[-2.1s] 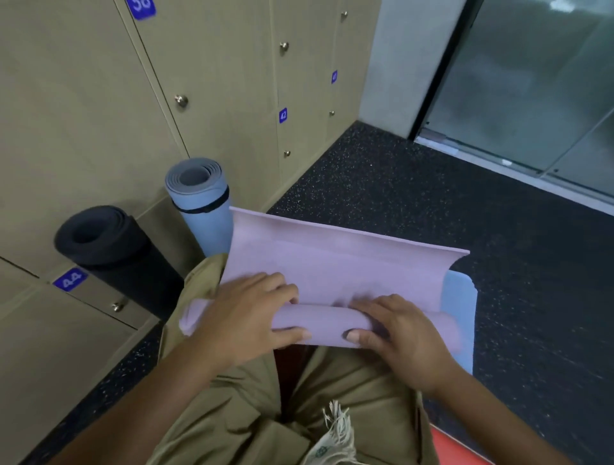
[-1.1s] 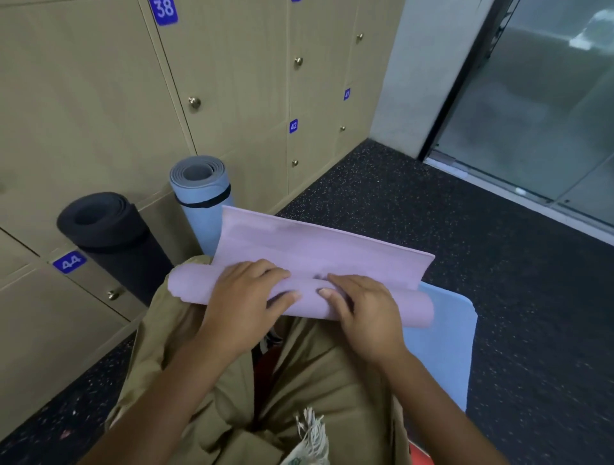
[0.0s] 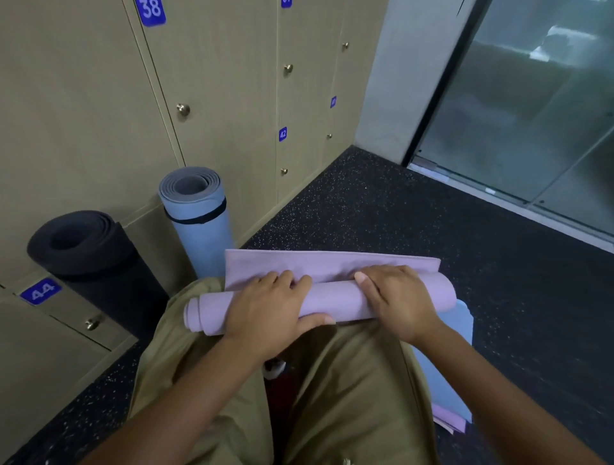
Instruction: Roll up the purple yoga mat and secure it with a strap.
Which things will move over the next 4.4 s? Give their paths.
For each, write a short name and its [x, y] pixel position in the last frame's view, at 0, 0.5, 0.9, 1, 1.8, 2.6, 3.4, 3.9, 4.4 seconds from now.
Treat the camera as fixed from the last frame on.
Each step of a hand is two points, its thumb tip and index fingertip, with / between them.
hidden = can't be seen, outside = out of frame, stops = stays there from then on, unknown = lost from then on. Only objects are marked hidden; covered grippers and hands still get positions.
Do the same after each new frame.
purple yoga mat: [324, 295] [331, 285] [329, 280] [329, 280] [328, 261] [357, 242] [314, 316] [295, 335] [288, 325]
left hand: [331, 314]/[298, 288] [332, 281]/[303, 285] [327, 312]/[308, 264] [324, 306]/[309, 263] [325, 286]/[319, 245] [355, 276]/[346, 241] [267, 306]/[284, 260] [389, 241]/[405, 163] [362, 233]/[357, 213]
right hand: [363, 273]/[354, 281] [371, 265]/[370, 271] [367, 245]/[366, 262] [362, 244]/[363, 260] [360, 236]/[362, 251] [415, 137]/[399, 144] [298, 266]/[308, 222] [274, 273]/[275, 208] [266, 272]/[270, 228]

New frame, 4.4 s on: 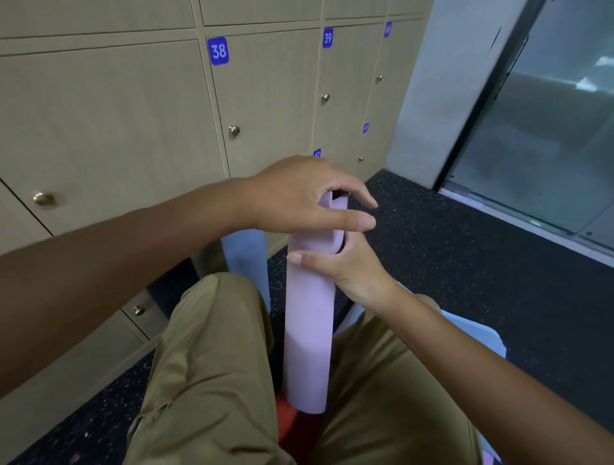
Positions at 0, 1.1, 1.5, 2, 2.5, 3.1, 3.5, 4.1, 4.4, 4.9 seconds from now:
purple yoga mat: [312, 297] [305, 287] [307, 286] [309, 306] [304, 307] [318, 309] [321, 310] [340, 305] [340, 301] [391, 340]
left hand: [375, 216]/[375, 209] [350, 228]/[352, 214] [351, 242]/[354, 212] [361, 267]/[359, 243] [349, 264]/[352, 236] [348, 285]/[373, 218] [349, 281]/[378, 208] [384, 271]/[360, 221] [384, 247]/[359, 206] [504, 344]/[490, 296]
right hand: [296, 256]/[302, 220] [286, 291]/[296, 231] [282, 296]/[309, 236] [284, 328]/[313, 261] [285, 329]/[310, 271] [298, 325]/[320, 261] [302, 303]/[330, 249] [329, 302]/[359, 247] [330, 307]/[364, 230] [527, 416]/[512, 344]

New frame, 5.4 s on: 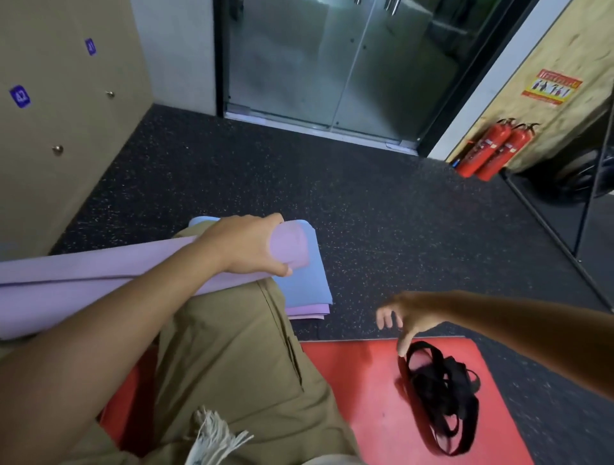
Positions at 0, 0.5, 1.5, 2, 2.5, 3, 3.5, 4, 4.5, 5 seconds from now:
purple yoga mat: [134, 273] [124, 270] [127, 262] [110, 268] [95, 280] [87, 284] [169, 254] [161, 236] [130, 222] [112, 212]
black loop strap: [424, 359] [423, 359] [408, 341] [315, 279] [301, 249] [267, 237] [248, 196] [189, 140] [68, 65] outside
left hand: [291, 269]/[280, 230] [286, 267]/[276, 226] [282, 270]/[273, 227] [275, 270]/[263, 228] [267, 270]/[255, 230] [260, 291]/[257, 221] [200, 273]/[191, 210] [162, 126]/[168, 146] [94, 38]/[132, 96] [9, 61]/[64, 99]
right hand: [400, 358]/[381, 330] [419, 360]/[407, 348] [394, 327]/[397, 331] [325, 272]/[312, 257] [289, 248]/[287, 234] [251, 253]/[257, 214] [234, 214]/[239, 177] [197, 176]/[193, 127] [109, 129]/[78, 48] [77, 90]/outside

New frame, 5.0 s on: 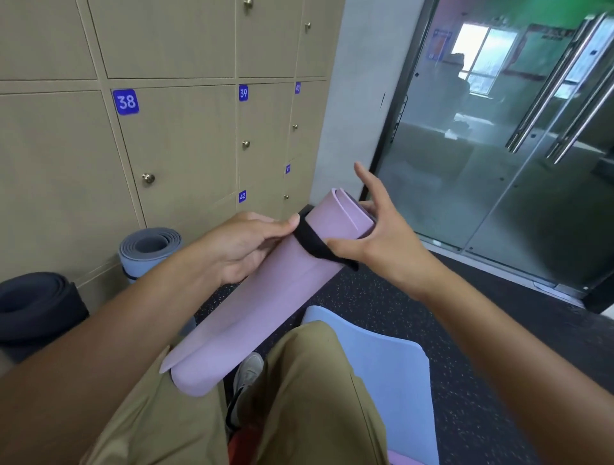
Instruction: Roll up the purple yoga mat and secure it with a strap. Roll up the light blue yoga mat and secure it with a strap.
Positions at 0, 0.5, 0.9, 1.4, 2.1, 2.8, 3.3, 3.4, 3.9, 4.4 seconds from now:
purple yoga mat: [271, 292] [257, 271] [252, 248] [187, 324] [153, 445] [153, 445] [153, 445] [153, 445] [153, 445] hidden
black loop strap: [317, 243] [272, 218] [233, 208] [177, 310] outside hidden hidden hidden hidden hidden
light blue yoga mat: [389, 383] [389, 383] [389, 383] [389, 383] [389, 383] [389, 383] [389, 383] [389, 383] [323, 315] [350, 327]
left hand: [298, 223]/[304, 236] [281, 174]/[272, 181] [273, 177]/[254, 128] [185, 295]/[169, 264] [153, 377]/[146, 356] [227, 308]/[224, 304] [258, 286]/[255, 285] [261, 289]/[259, 288] [268, 290]/[266, 288] [291, 291]/[290, 290]
right hand: [328, 244]/[354, 161] [290, 211]/[335, 168] [243, 190]/[295, 140] [260, 271]/[272, 240] [247, 304]/[248, 285] [287, 291]/[288, 287] [285, 342]/[290, 336] [285, 350]/[289, 343] [296, 352]/[301, 346] [350, 324]/[347, 329]

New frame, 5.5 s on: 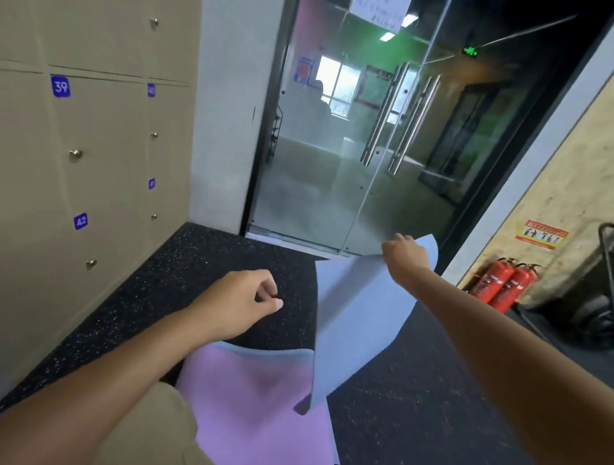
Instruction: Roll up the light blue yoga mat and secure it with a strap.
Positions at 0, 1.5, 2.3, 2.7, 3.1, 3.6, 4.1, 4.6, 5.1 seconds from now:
light blue yoga mat: [360, 316] [141, 413] outside outside outside outside outside outside outside
left hand: [282, 301]/[274, 297] outside outside outside outside outside outside outside outside
right hand: [401, 262]/[393, 255] outside outside outside outside outside outside outside outside

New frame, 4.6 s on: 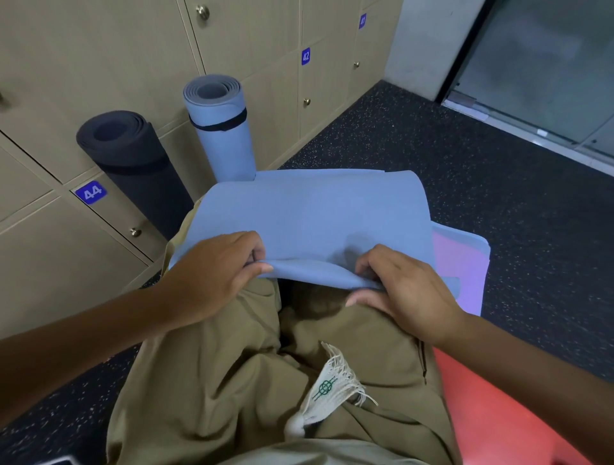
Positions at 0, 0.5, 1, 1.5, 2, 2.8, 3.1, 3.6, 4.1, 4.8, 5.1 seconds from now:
light blue yoga mat: [312, 228] [311, 220] [308, 216] [307, 213] [310, 211] [310, 206] [312, 206] [315, 196] [315, 202] [317, 191] [315, 190]
left hand: [268, 262]/[255, 269] [269, 257]/[250, 251] [271, 245]/[221, 230] [265, 268]/[252, 240] [273, 245]/[262, 240] [277, 251]/[278, 224] [277, 231]/[280, 228] [277, 211]/[280, 207] [299, 232]/[281, 216] [296, 205]/[286, 191] [296, 212]/[287, 195]
right hand: [346, 294]/[364, 274] [342, 269]/[378, 261] [344, 261]/[375, 253] [350, 252]/[369, 249] [351, 258]/[366, 246] [346, 231]/[356, 224] [350, 226]/[350, 227] [343, 216]/[355, 221] [340, 217]/[349, 213] [346, 209]/[348, 207] [346, 208]/[345, 193]

